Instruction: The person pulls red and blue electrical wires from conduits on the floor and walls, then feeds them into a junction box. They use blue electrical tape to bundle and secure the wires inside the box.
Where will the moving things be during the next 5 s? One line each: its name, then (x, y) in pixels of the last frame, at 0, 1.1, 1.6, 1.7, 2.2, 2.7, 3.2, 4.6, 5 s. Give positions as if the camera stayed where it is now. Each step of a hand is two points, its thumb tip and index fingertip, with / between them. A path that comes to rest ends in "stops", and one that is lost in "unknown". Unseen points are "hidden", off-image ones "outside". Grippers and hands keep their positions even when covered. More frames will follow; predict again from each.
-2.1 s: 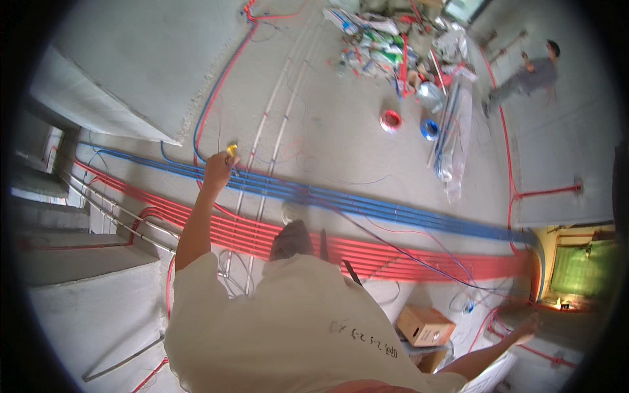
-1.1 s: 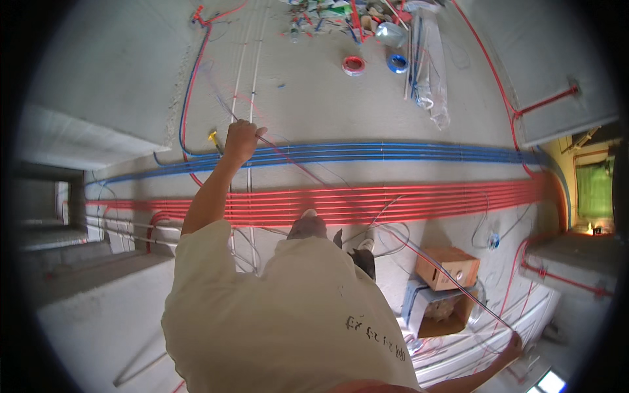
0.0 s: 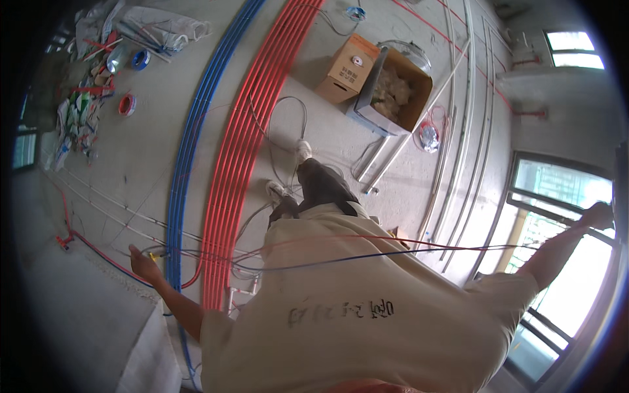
red and blue wire pair: (364, 248) (237, 232) (156, 216) (153, 217) (140, 215) (128, 198) (109, 181) hidden (261, 208)
left hand: (127, 247)/(130, 248) (331, 207)/(326, 207) (157, 244)/(150, 250) (143, 242)/(138, 248) (122, 241)/(121, 240) (90, 217)/(92, 217) (209, 221)/(206, 222) unknown
right hand: (602, 201)/(604, 202) (199, 231)/(209, 234) (189, 198)/(201, 198) (186, 202)/(195, 198) (174, 195)/(179, 190) (195, 185)/(202, 173) (154, 152)/(171, 144) (564, 165)/(557, 161) (550, 120)/(526, 104)

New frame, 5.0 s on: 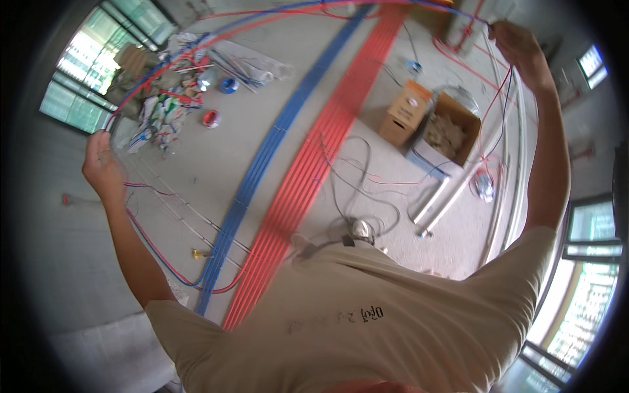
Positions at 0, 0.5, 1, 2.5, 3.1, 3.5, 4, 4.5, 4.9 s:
red and blue wire pair: (295, 7) (195, 49) (223, 78) (252, 6) (448, 10) outside (112, 119) (146, 176) (135, 156)
left hand: (105, 133)/(104, 131) (121, 79)/(132, 61) (61, 117)/(61, 113) (97, 24)/(114, 1) (126, 3)/outside (56, 94)/(62, 77) (86, 293)/(76, 280) (191, 377)/(184, 376) (118, 221)/(111, 217)
right hand: (502, 31)/(493, 40) (251, 82)/(248, 99) (395, 111)/(367, 112) (399, 60)/(381, 38) (493, 40)/(480, 46) outside/(459, 5) outside (155, 29)/(168, 26) (117, 151)/(117, 153)

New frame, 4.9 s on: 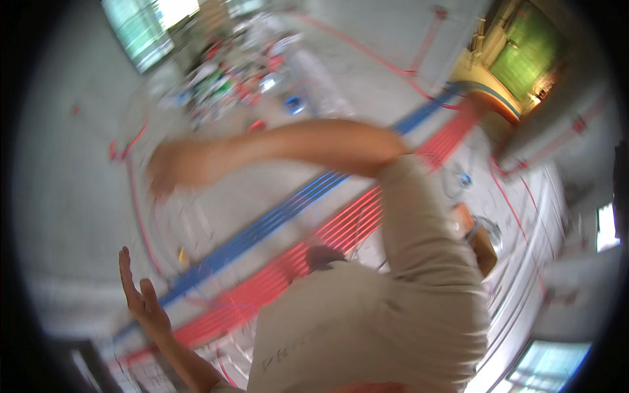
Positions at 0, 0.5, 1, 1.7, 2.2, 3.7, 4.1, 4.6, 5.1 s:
red and blue wire pair: (193, 199) (180, 143) (142, 123) (134, 106) (120, 75) (130, 64) (122, 73) (116, 98) (118, 84)
left hand: (143, 279)/(128, 258) (126, 192)/(125, 191) (92, 175)/(90, 172) (65, 280)/(67, 283) (106, 106)/(101, 100) (107, 86)/(108, 87) (77, 124)/(79, 125) (77, 179)/(79, 179) (93, 171)/(90, 174)
right hand: (170, 189)/(167, 186) (222, 108)/(228, 119) (191, 86)/(192, 93) (180, 33)/(185, 36) (123, 66)/(128, 69) (149, 49)/(151, 51) (152, 45)/(154, 46) (140, 56)/(142, 56) (123, 72)/(124, 74)

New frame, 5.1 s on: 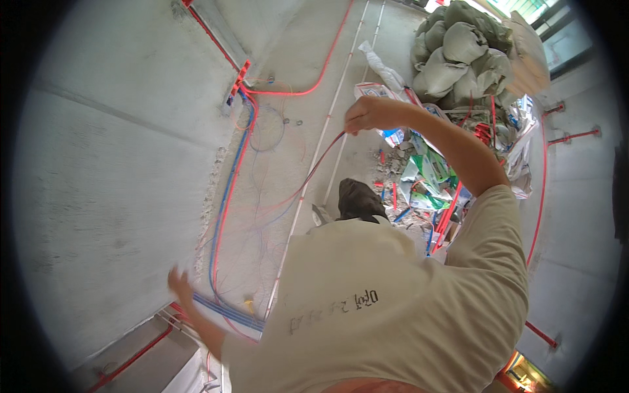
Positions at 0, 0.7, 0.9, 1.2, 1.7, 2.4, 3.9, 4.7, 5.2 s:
red and blue wire pair: (316, 165) (300, 85) (298, 68) (293, 59) (296, 48) (266, 27) (285, 68) (256, 89) (256, 66)
left hand: (185, 271)/(178, 268) (284, 101)/(287, 106) (293, 76)/(296, 79) (284, 75)/(284, 75) (300, 132)/(301, 133) (325, 93)/(321, 95) (284, 74)/(284, 74) (256, 90)/(257, 91) (259, 68)/(260, 69)
right hand: (355, 132)/(353, 134) (316, 70)/(320, 78) (306, 57)/(310, 65) (305, 45)/(308, 51) (306, 38)/(311, 43) (272, 18)/(278, 22) (287, 60)/(290, 63) (273, 85)/(270, 85) (275, 68)/(270, 69)

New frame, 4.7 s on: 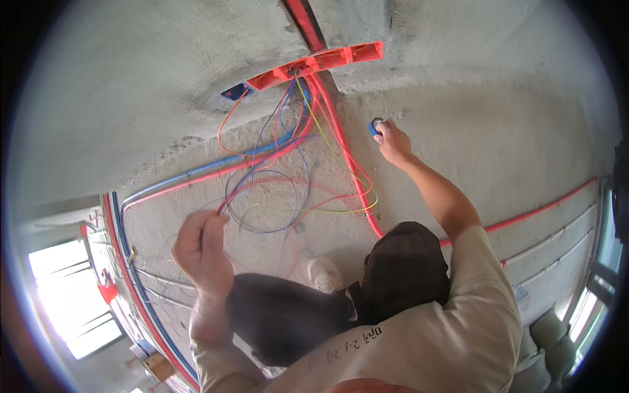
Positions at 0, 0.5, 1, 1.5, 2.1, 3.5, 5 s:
red and blue wire pair: (226, 204) (296, 144) (342, 157) (318, 131) (334, 141) (372, 132) (388, 181)
blue electrical tape roll: (377, 127) (325, 219) (342, 221) (334, 207) (344, 207) (388, 187) (393, 138)
left hand: (213, 216)/(219, 214) (289, 172)/(301, 166) (322, 173)/(327, 170) (304, 152)/(320, 159) (320, 156)/(331, 160) (358, 150)/(361, 146) (382, 183)/(373, 185)
right hand: (378, 138)/(377, 130) (347, 243)/(328, 218) (358, 224)/(360, 226) (355, 220)/(345, 205) (359, 214)/(351, 210) (401, 174)/(404, 174) (401, 175)/(388, 153)

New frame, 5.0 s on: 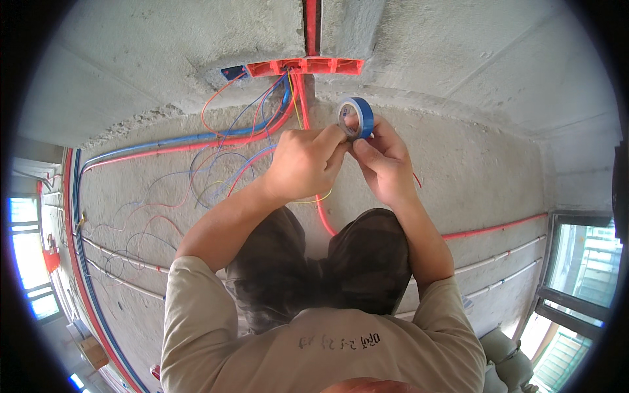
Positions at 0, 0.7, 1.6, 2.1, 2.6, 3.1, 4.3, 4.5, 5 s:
red and blue wire pair: (349, 143) (337, 115) (362, 144) (346, 141) (349, 134) (350, 144) (369, 138) (366, 149) (361, 140)
blue electrical tape roll: (356, 118) (343, 130) (355, 116) (367, 139) (347, 125) (363, 130) (408, 115) (395, 120) (392, 90)
left hand: (344, 145)/(337, 144) (329, 127)/(324, 126) (348, 152)/(347, 145) (337, 140)/(337, 138) (341, 142)/(337, 140) (357, 164)/(340, 157) (334, 150)/(336, 149) (347, 154)/(348, 151) (334, 175)/(342, 163)
right hand: (359, 139)/(351, 123) (350, 151)/(353, 142) (376, 132)/(386, 102) (389, 137)/(384, 118) (355, 143)/(348, 136) (356, 147)/(363, 141) (417, 130)/(400, 121) (421, 133)/(396, 123) (427, 87)/(399, 90)

